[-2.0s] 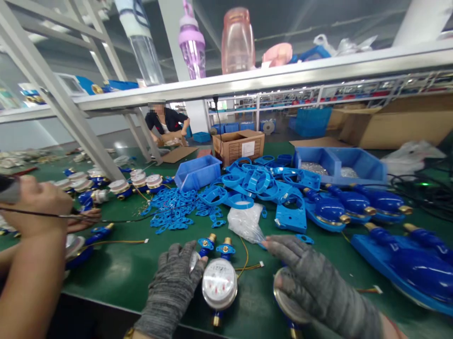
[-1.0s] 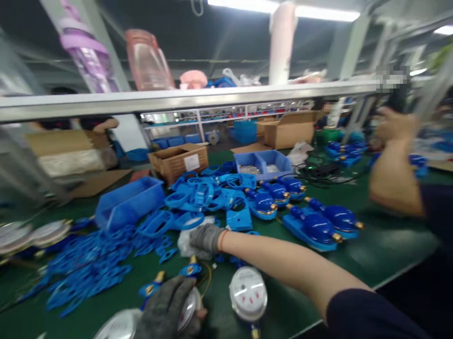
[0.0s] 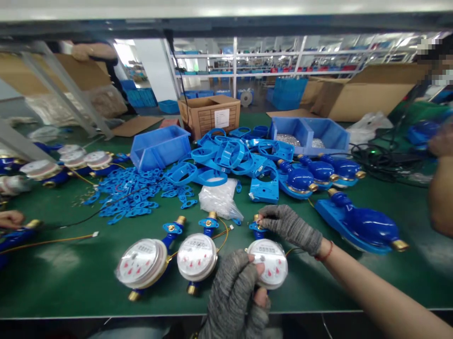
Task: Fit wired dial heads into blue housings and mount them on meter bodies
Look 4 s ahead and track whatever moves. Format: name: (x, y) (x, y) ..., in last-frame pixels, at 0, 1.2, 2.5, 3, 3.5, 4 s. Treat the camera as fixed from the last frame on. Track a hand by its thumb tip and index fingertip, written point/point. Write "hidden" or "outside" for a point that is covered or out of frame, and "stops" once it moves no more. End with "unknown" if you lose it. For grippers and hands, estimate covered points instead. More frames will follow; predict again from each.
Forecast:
left hand: (253, 290)/(258, 268) (263, 291)/(254, 265) (245, 287)/(253, 264) (242, 303)/(248, 261) unknown
right hand: (259, 222)/(257, 221) (206, 220)/(208, 221) (226, 202)/(221, 202) (226, 209)/(222, 208) (223, 200)/(223, 199) (218, 208)/(219, 206)

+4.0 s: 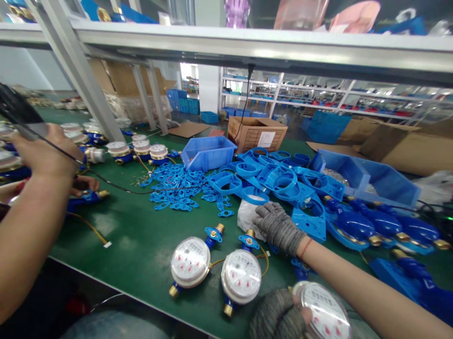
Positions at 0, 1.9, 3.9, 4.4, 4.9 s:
white-dial water meter with wire: (324, 312) hidden outside stops
blue plastic housing with ring: (309, 217) (334, 223) hidden (404, 270) outside
right hand: (256, 227)/(255, 224) (301, 200)/(297, 197) (346, 263)/(335, 249) (382, 294)/(378, 283) (416, 288)/(402, 271)

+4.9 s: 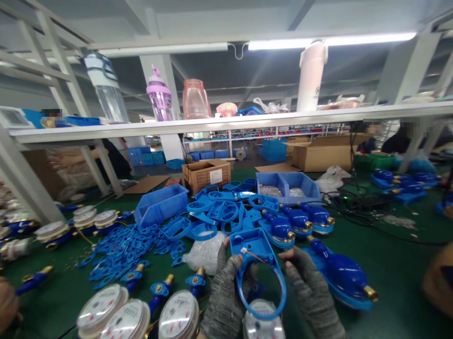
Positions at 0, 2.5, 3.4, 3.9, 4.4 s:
blue plastic housing with ring: (257, 268) (250, 283) (247, 265) (245, 264) (251, 285)
right hand: (288, 263)/(286, 255) (287, 275)/(281, 272) (268, 258)/(264, 253) (270, 269)/(269, 250) (280, 268)/(277, 272)

